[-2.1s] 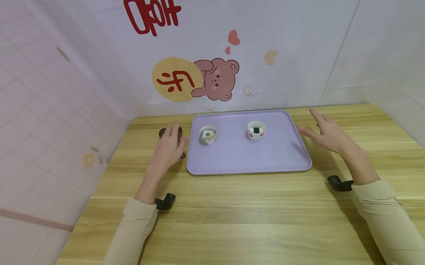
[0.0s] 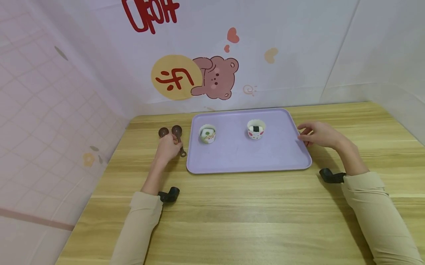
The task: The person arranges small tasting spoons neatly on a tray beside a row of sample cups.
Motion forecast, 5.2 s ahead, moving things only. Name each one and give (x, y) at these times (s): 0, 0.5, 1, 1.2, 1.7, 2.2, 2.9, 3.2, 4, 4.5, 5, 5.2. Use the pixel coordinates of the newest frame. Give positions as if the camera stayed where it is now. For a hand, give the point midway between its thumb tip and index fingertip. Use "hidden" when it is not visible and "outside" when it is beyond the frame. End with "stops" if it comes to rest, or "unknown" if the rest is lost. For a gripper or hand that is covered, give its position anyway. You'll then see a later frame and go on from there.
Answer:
brown plastic tasting spoon: (179, 139) (179, 139) (180, 139) (179, 137) (179, 134) (183, 130) (190, 124) (193, 122) (202, 119) (208, 120) (215, 121) (216, 122)
left hand: (178, 142) (180, 143) (180, 142) (179, 141) (179, 137) (183, 133) (191, 128) (194, 126) (204, 124) (210, 125) (216, 126) (218, 126)

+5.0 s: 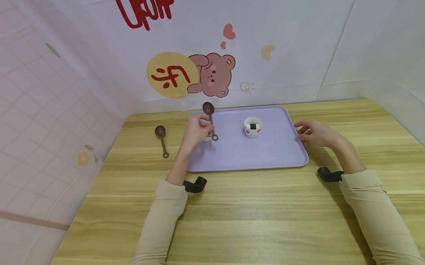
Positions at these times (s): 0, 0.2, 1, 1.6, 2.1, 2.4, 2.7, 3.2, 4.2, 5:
brown plastic tasting spoon: (211, 119) (213, 120) (220, 123) (226, 125) (228, 127) (230, 129) stops
left hand: (213, 124) (214, 124) (222, 126) (227, 129) (230, 131) (231, 132) (231, 133) (232, 134) (230, 134) (232, 130)

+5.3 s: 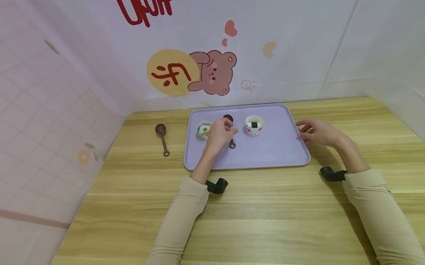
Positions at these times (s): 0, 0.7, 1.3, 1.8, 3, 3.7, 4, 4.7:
left hand: (236, 127) (236, 126) (232, 125) (221, 124) (199, 123) (184, 125) (179, 127) (168, 130)

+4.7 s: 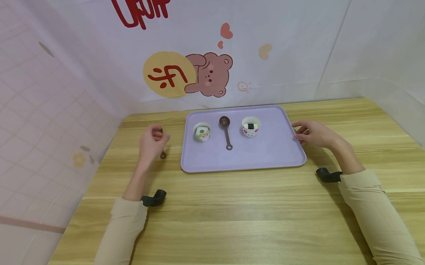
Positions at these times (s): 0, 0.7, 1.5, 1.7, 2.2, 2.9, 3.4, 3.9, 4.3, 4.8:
brown plastic tasting spoon: (160, 141) (160, 141) (160, 141) (160, 141) (160, 141) (161, 142) (162, 139) (165, 134) (168, 132) (174, 127)
left hand: (164, 132) (156, 135) (156, 141) (157, 141) (158, 142) (160, 144) (161, 140) (165, 136) (168, 134) (175, 130)

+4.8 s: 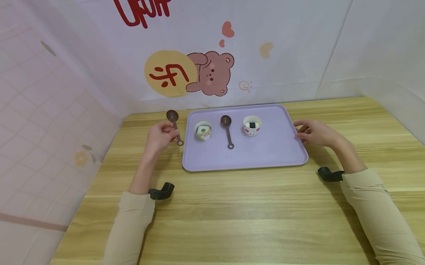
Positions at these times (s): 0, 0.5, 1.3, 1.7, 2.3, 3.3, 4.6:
brown plastic tasting spoon: (175, 126) (182, 123) (195, 119) (200, 117) (208, 115) (227, 113) (251, 112)
left hand: (176, 129) (183, 126) (196, 122) (202, 120) (210, 118) (229, 116) (254, 114)

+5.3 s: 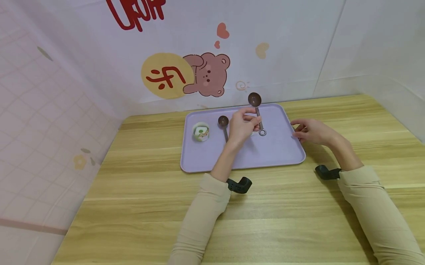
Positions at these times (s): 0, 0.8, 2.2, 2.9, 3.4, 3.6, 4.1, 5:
brown plastic tasting spoon: (258, 113) (270, 115) (276, 122) (276, 126) stops
left hand: (261, 115) (274, 117) (279, 123) (279, 127) stops

